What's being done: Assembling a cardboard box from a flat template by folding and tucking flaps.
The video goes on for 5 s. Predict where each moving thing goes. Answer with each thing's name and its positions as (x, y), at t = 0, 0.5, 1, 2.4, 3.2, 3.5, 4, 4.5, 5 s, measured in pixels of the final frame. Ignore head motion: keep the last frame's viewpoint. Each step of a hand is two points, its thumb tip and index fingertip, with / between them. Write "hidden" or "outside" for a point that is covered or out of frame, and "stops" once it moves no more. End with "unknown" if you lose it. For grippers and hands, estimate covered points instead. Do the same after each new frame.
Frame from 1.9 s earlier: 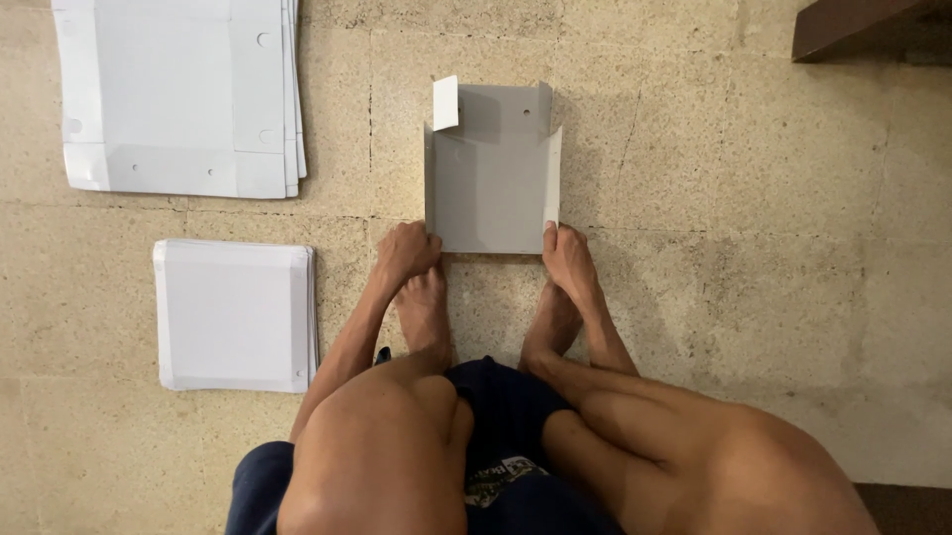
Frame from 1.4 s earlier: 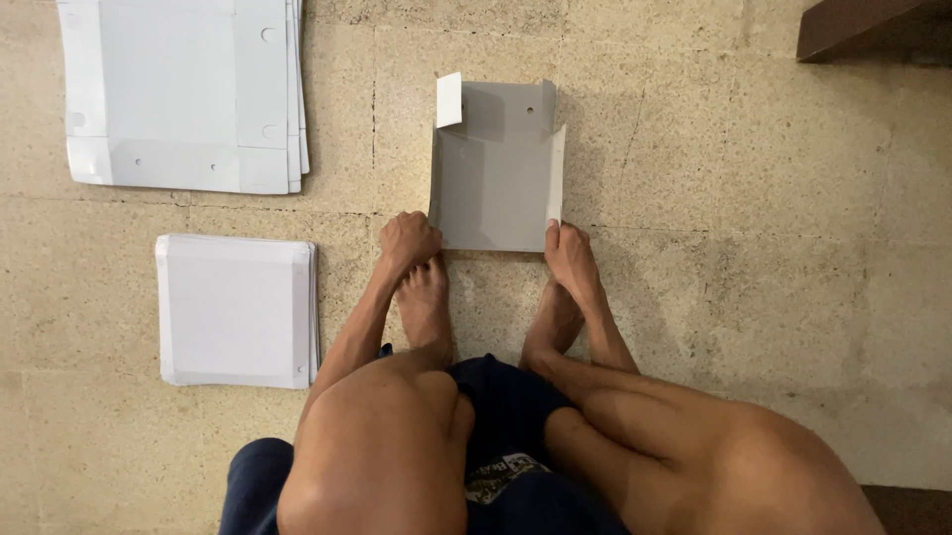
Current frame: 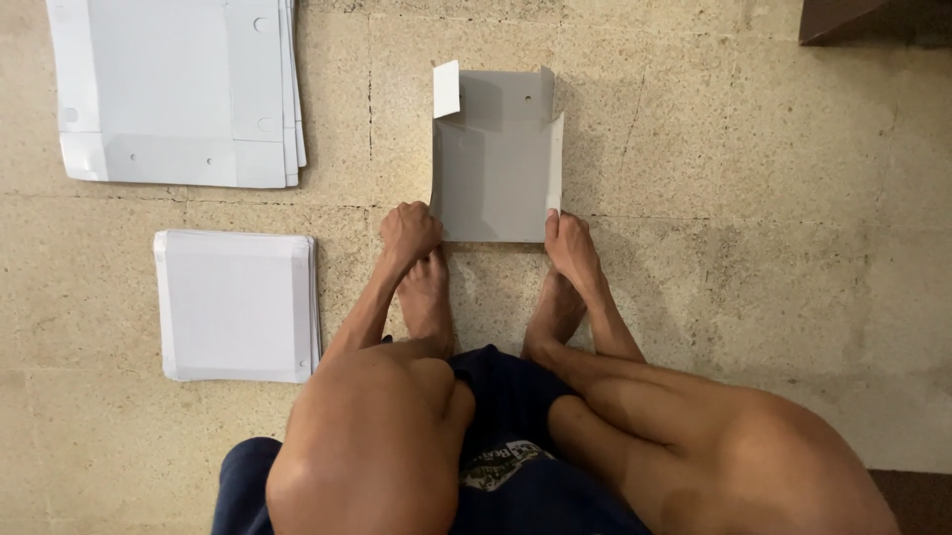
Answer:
left hand: (422, 221)/(421, 234) (437, 223)/(424, 236) (427, 224)/(422, 232) (541, 244)/(551, 228) (532, 236)/(538, 227) (531, 232)/(535, 226) (530, 235)/(534, 229) (531, 241)/(534, 232) (538, 247)/(546, 233)
right hand: (480, 357)/(478, 328) (551, 216)/(550, 241) (549, 214)/(549, 238) (560, 209)/(553, 211) (560, 220)/(559, 234) (553, 223)/(548, 236) (547, 225)/(543, 237) stops

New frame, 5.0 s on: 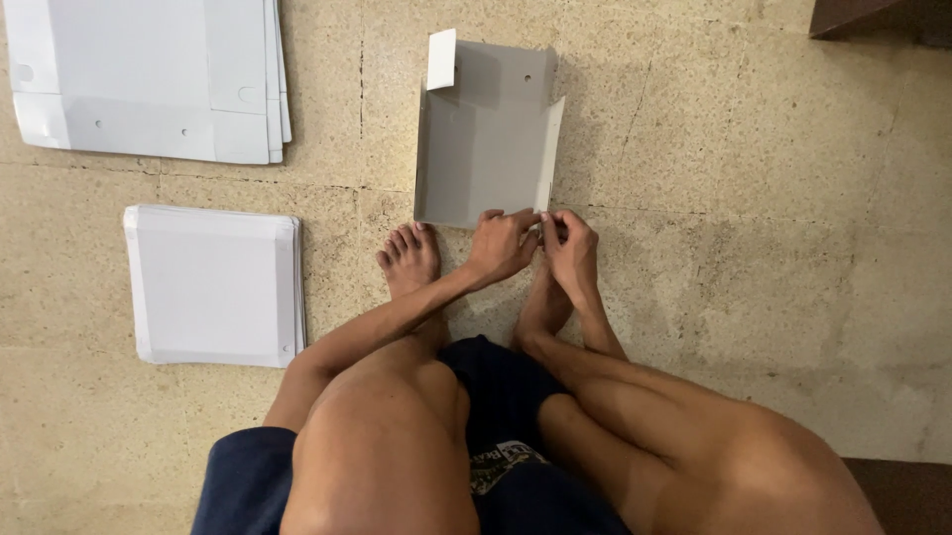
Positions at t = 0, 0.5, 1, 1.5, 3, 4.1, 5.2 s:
left hand: (537, 234)/(545, 220) (553, 214)/(553, 203) (555, 211)/(552, 207) (552, 211)/(554, 210) (434, 217)/(418, 221) (426, 210)/(418, 222) (454, 138)/(415, 134)
right hand: (548, 211)/(544, 221) (560, 210)/(558, 218) (562, 209)/(558, 217) (561, 211)/(558, 219) (545, 221)/(561, 234) (541, 212)/(564, 218) (548, 166)/(570, 180)

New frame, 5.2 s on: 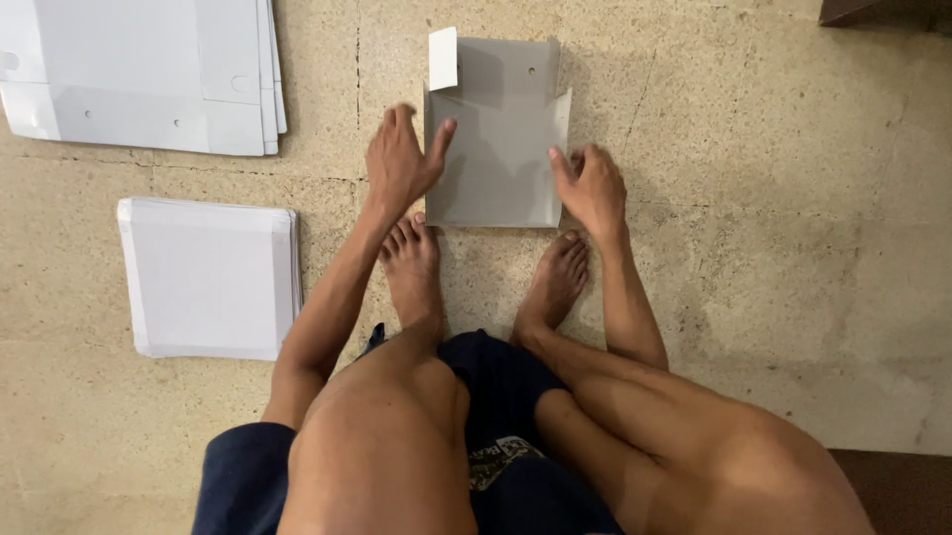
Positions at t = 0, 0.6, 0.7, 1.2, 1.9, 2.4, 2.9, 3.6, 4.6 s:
left hand: (454, 123)/(414, 119) (449, 74)/(452, 76) (457, 86)/(456, 87) (522, 71)/(465, 41) (521, 72)/(471, 24) (520, 71)/(471, 25) (523, 73)/(472, 26) (470, 6)/outside (429, 98)/(426, 57)
right hand: (550, 152)/(573, 166) (539, 57)/(545, 88) (534, 64)/(553, 99) (532, 40)/(554, 73) (545, 24)/(553, 54) (542, 38)/(567, 77) (538, 50)/(560, 86) (551, 16)/(558, 2) (562, 95)/(558, 70)

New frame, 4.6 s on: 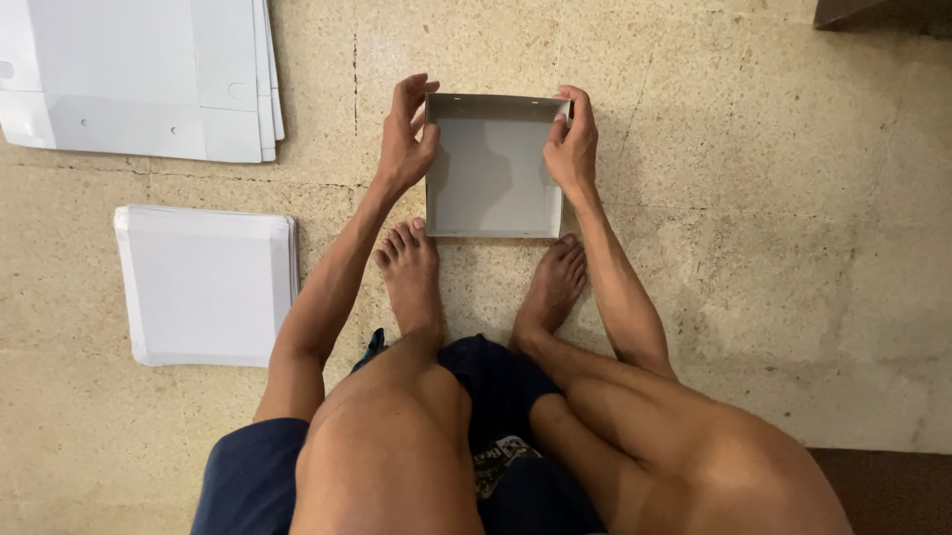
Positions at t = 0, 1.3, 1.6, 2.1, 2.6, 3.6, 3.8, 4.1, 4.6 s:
left hand: (430, 121)/(427, 80) (432, 132)/(442, 100) (432, 132)/(442, 100) (430, 130)/(434, 83) (433, 118)/(419, 83) (526, 128)/(537, 120) (547, 111)/(543, 132) (566, 121)/(561, 113) (565, 120)/(561, 113)
right hand: (563, 116)/(559, 91) (562, 145)/(551, 104) (561, 147)/(551, 105) (558, 118)/(554, 93) (559, 119)/(559, 93) (563, 110)/(560, 85) (563, 96)/(560, 84) (586, 92)/(560, 78) (575, 110)/(558, 93)

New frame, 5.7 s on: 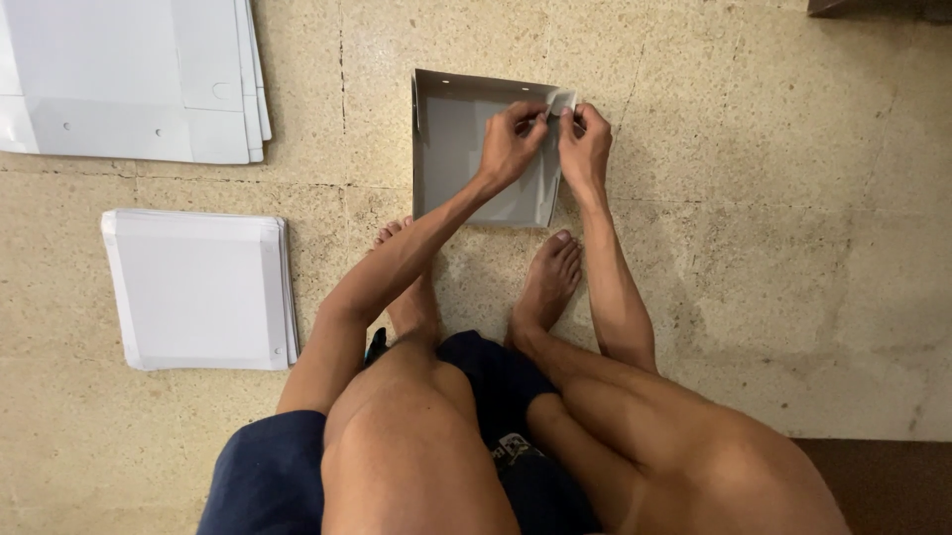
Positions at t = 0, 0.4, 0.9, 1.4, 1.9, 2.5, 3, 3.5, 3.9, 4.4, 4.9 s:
grey and white cardboard box: (485, 152) (484, 154) (483, 154) (484, 153) (484, 152) (487, 156) (499, 118) (486, 125) (477, 139) (490, 150) (488, 142)
left hand: (547, 116)/(552, 107) (540, 117)/(549, 100) (551, 122)/(549, 102) (552, 103)/(550, 101) (542, 113)/(545, 117) (541, 140)/(541, 150) (526, 196)/(537, 189) (411, 171)/(417, 141) (437, 206)/(424, 184) (431, 210)/(421, 210) (417, 198)/(409, 204)
right hand: (569, 109)/(562, 123) (565, 104)/(560, 124) (556, 106)/(557, 140) (547, 102)/(550, 127) (554, 103)/(558, 129) (548, 104)/(553, 115) (591, 138)/(591, 142) (568, 183)/(581, 162) (559, 175)/(554, 180) (562, 189)/(557, 181) (558, 189)/(554, 164)

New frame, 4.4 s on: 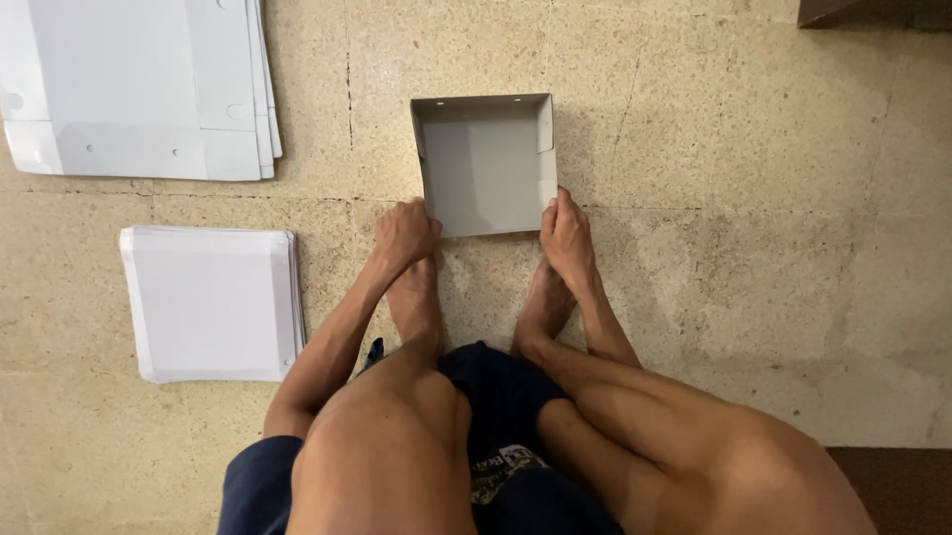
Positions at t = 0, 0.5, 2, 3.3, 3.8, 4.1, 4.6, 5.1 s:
grey and white cardboard box: (485, 165) (482, 158) (482, 158) (481, 158) (480, 158) (478, 158) (476, 148) (474, 146)
left hand: (430, 224)/(420, 224) (416, 213)/(409, 219) (417, 221)/(410, 228) (444, 177)/(422, 186) (537, 232)/(539, 217) (532, 229)/(534, 216) (530, 227)/(526, 218) (524, 229)/(521, 222)
right hand: (555, 202)/(551, 193) (550, 201)/(546, 177) (550, 202)/(545, 176) (549, 201)/(546, 179) (545, 196)/(540, 183) (549, 199)/(540, 189) (543, 215)/(542, 225) (538, 216)/(534, 228)

